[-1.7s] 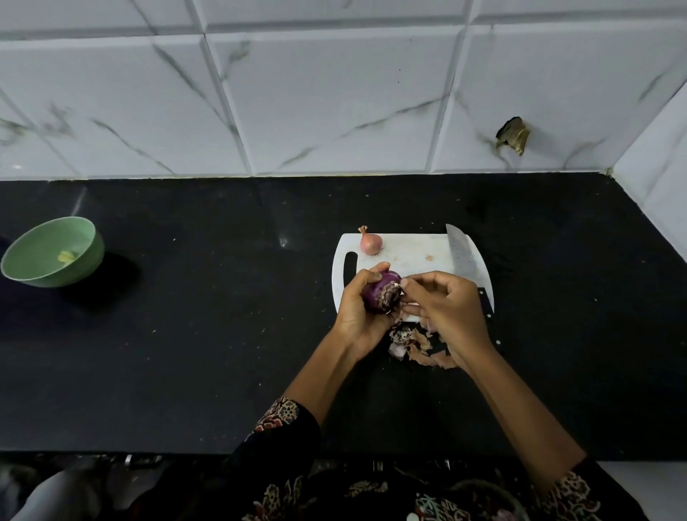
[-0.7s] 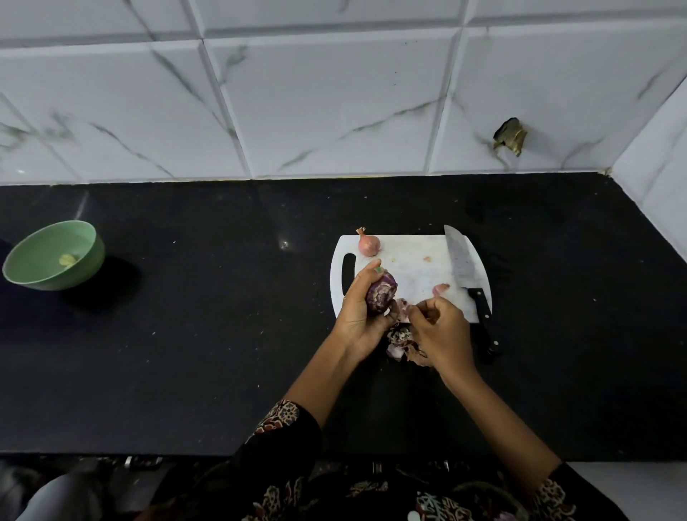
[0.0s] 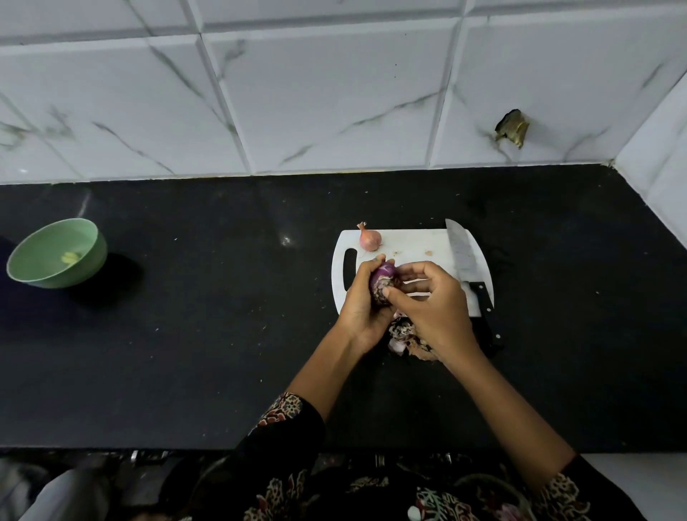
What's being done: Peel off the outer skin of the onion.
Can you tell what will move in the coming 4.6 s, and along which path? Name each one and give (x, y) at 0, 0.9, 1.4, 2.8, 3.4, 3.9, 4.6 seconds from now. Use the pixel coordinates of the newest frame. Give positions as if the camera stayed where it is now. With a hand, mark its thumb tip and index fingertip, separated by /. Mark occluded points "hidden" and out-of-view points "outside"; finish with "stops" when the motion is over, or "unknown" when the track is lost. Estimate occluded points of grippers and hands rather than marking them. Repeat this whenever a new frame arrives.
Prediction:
large red onion: (384, 284) (383, 293) (390, 296) (386, 305) (384, 298) (389, 284) (384, 291)
left hand: (388, 261)/(399, 268) (386, 269)/(396, 275) (390, 274)/(407, 280) (381, 287)/(403, 294) (391, 256)/(391, 278) (382, 271)/(393, 281) (386, 268)/(390, 285)
right hand: (385, 286)/(395, 271) (387, 292)/(385, 275) (399, 283)/(396, 281) (405, 299)/(402, 292) (404, 295)/(404, 295) (400, 284)/(406, 290) (392, 293)/(389, 295)

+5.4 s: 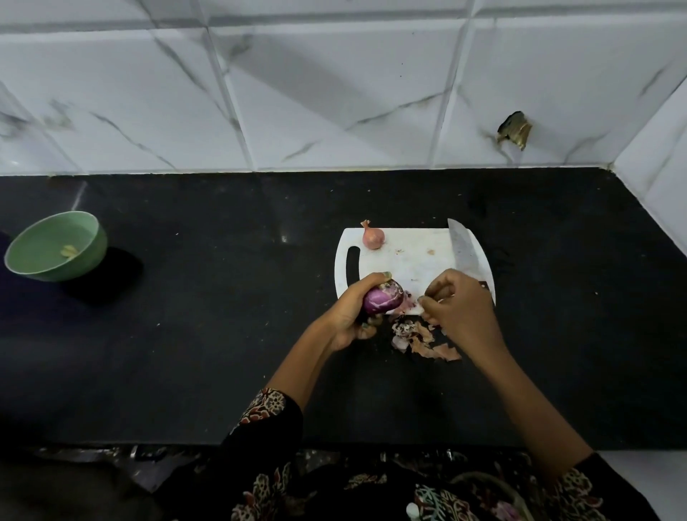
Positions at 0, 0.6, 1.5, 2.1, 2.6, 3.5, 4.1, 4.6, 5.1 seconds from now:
large red onion: (383, 297) (389, 293) (386, 292) (387, 293) (390, 287) (390, 297) (396, 308) stops
left hand: (390, 277)/(390, 301) (377, 245)/(407, 275) (369, 247)/(399, 281) (381, 259)/(397, 286) (375, 260)/(399, 278) (372, 250)/(407, 289) (384, 256)/(415, 297) (392, 254)/(393, 311) (386, 252)/(415, 297)
right hand: (419, 295)/(427, 297) (389, 295)/(406, 281) (394, 299)/(391, 294) (397, 296)/(395, 294) (424, 283)/(416, 283) (391, 290)/(388, 282) (402, 284)/(398, 282) (396, 303)/(393, 294) (412, 287)/(405, 283)

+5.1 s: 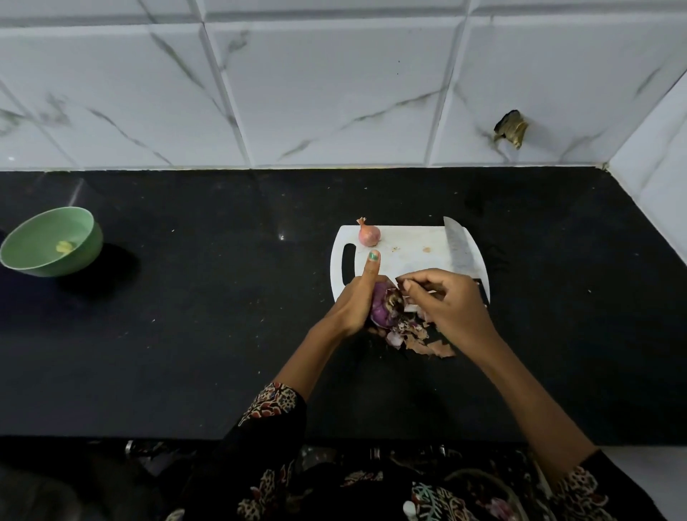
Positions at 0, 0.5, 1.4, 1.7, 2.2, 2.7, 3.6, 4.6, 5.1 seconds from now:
large red onion: (386, 305) (391, 299) (393, 290) (393, 281) (387, 285) (386, 295) (382, 306) (406, 300) (412, 298)
left hand: (380, 248)/(409, 294) (388, 253)/(394, 299) (389, 268)/(402, 279) (386, 258)/(407, 261) (379, 257)/(403, 267) (382, 266)/(402, 285) (386, 272)/(391, 291) (398, 268)/(424, 289) (408, 271)/(420, 289)
right hand: (405, 283)/(399, 279) (400, 281)/(398, 283) (400, 275)/(396, 273) (426, 279)/(423, 281) (420, 273)/(413, 269) (394, 285)/(388, 280) (393, 290)/(392, 286) (433, 281)/(426, 278) (422, 303)/(425, 302)

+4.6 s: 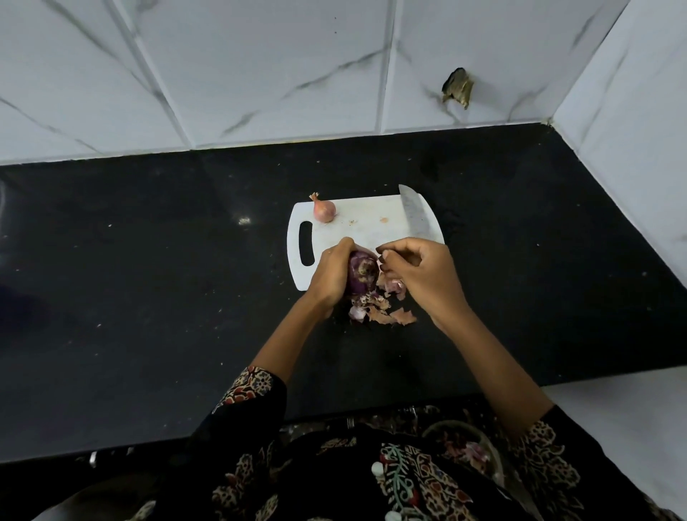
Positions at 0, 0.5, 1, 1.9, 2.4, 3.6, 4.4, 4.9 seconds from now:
large red onion: (363, 273) (367, 270) (369, 269) (362, 267) (357, 261) stops
left hand: (351, 242)/(378, 260) (360, 244)/(376, 261) (365, 246)/(379, 260) (362, 242)/(373, 251) (353, 235)/(367, 238) stops
right hand: (386, 251)/(378, 249) (378, 275)/(380, 273) (376, 263)/(379, 266) (372, 259)/(373, 259) (394, 258)/(387, 275) (388, 268)/(388, 258) (363, 266)/(362, 260) (364, 261)/(362, 255)

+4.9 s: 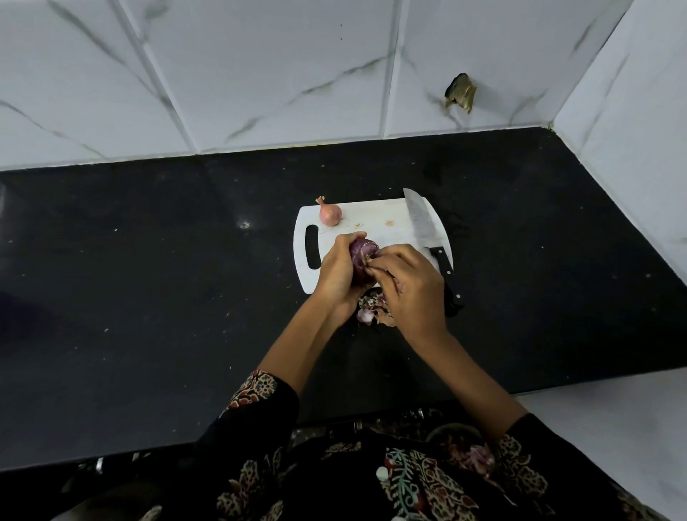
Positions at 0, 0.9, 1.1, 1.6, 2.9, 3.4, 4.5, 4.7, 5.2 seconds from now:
large red onion: (364, 259) (363, 263) (364, 265) (369, 269) (372, 265) (367, 265) (366, 259) (363, 262) (346, 261)
left hand: (362, 235)/(372, 239) (359, 240)/(373, 241) (362, 241)/(376, 244) (363, 242)/(379, 246) (367, 242)/(378, 242) (355, 244)/(369, 245) (358, 238)/(372, 240) (352, 241)/(368, 241) (331, 237)/(350, 243)
right hand: (374, 263)/(371, 258) (371, 259)/(368, 258) (372, 265)/(369, 263) (410, 253)/(410, 254) (386, 266)/(387, 267) (402, 260)/(406, 261) (368, 267)/(367, 267) (383, 253)/(383, 262) (407, 274)/(413, 276)

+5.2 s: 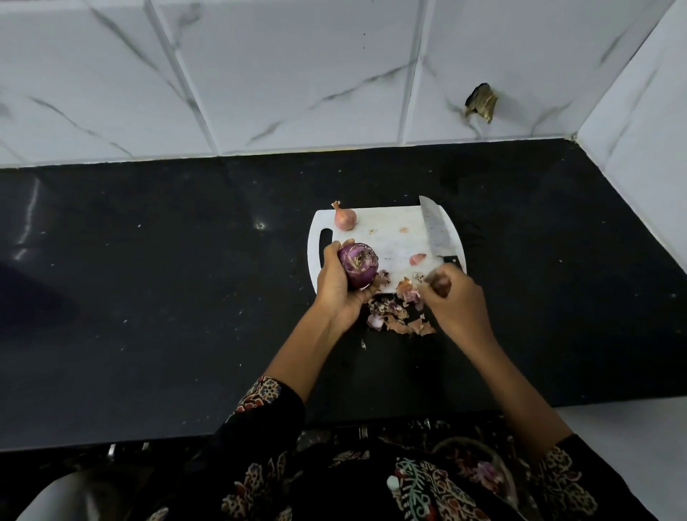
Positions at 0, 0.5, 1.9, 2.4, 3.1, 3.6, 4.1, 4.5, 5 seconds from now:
large red onion: (359, 265) (343, 271) (351, 249) (351, 240) (367, 231) (370, 238) (371, 237) (373, 235) (376, 247)
pile of onion peels: (399, 312) (394, 312) (395, 316) (373, 312) (391, 309) stops
left hand: (345, 241)/(363, 248) (331, 247)/(347, 253) (347, 224)/(358, 230) (348, 218)/(363, 222) (365, 207)/(380, 217) (371, 214)/(385, 225) (368, 213)/(380, 226) (368, 210)/(379, 223) (381, 222)/(400, 238)
right hand: (419, 281)/(425, 284) (385, 268)/(399, 248) (391, 228)/(386, 214) (387, 309)/(376, 304) (375, 232)/(380, 218) (383, 239)/(385, 237) (379, 239)/(382, 229) (387, 231)/(388, 230) (411, 211)/(410, 211)

